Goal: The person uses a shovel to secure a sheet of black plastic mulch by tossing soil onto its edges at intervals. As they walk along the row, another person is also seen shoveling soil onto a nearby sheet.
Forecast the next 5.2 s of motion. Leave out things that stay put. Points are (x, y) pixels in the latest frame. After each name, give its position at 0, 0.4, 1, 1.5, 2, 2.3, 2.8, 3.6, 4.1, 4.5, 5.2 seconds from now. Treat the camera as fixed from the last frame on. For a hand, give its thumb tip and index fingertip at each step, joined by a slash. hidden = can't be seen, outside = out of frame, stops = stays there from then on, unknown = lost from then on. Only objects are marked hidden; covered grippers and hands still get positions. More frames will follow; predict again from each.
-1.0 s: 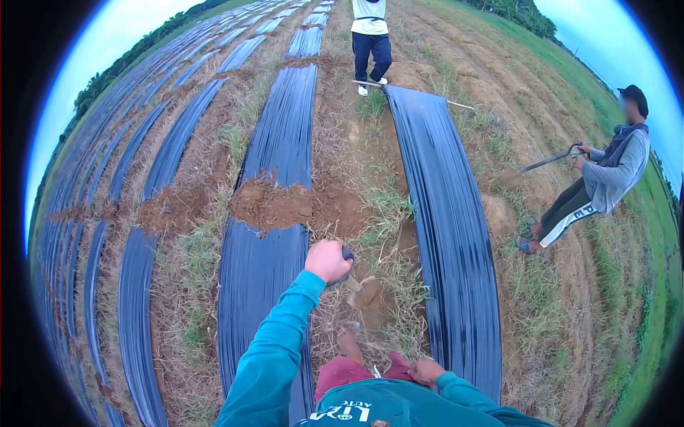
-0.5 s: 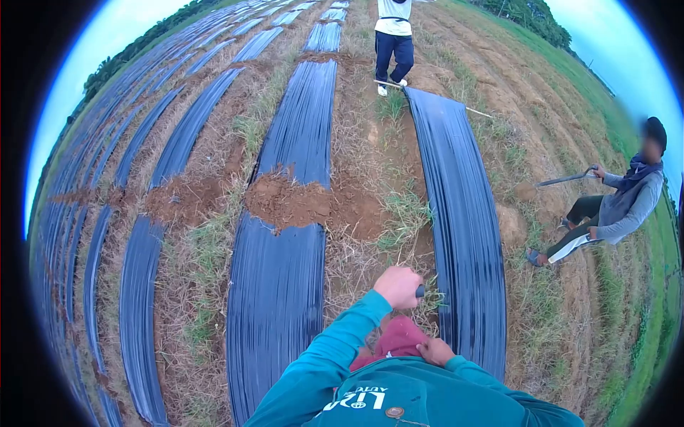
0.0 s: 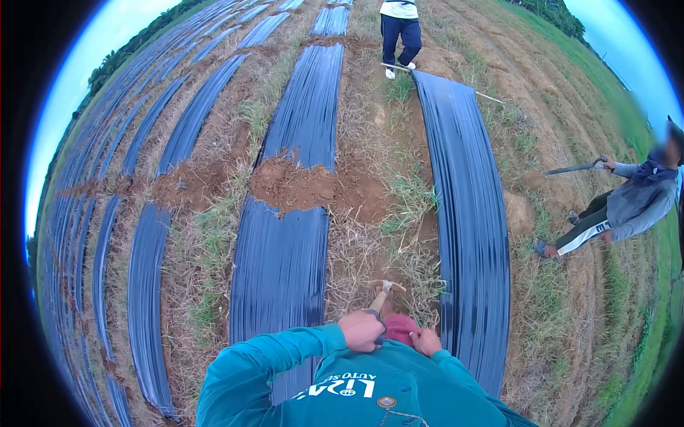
shovel with wooden shaft and black D-handle: (378, 302) (384, 286) (369, 287) (372, 268) (376, 267) (380, 275) (363, 242) (386, 243) (379, 289) (365, 330) (360, 312)
left hand: (377, 347)/(371, 337) (376, 286)/(358, 277) (374, 314)/(362, 307) (373, 260)/(363, 249) (387, 257)/(379, 246) (379, 282)/(370, 274) (337, 240)/(330, 235) (393, 263)/(384, 259) (367, 318)/(359, 327) (363, 359)/(356, 368) (350, 350)/(344, 356)
right hand: (411, 335)/(416, 337) (413, 331)/(417, 334) (408, 355)/(413, 357) (406, 359)/(411, 362) (404, 352)/(408, 357) (397, 338)/(401, 342) (406, 322)/(410, 327) (364, 261)/(363, 264) (361, 298)/(359, 301) (353, 326)/(351, 328) (349, 320)/(348, 323)

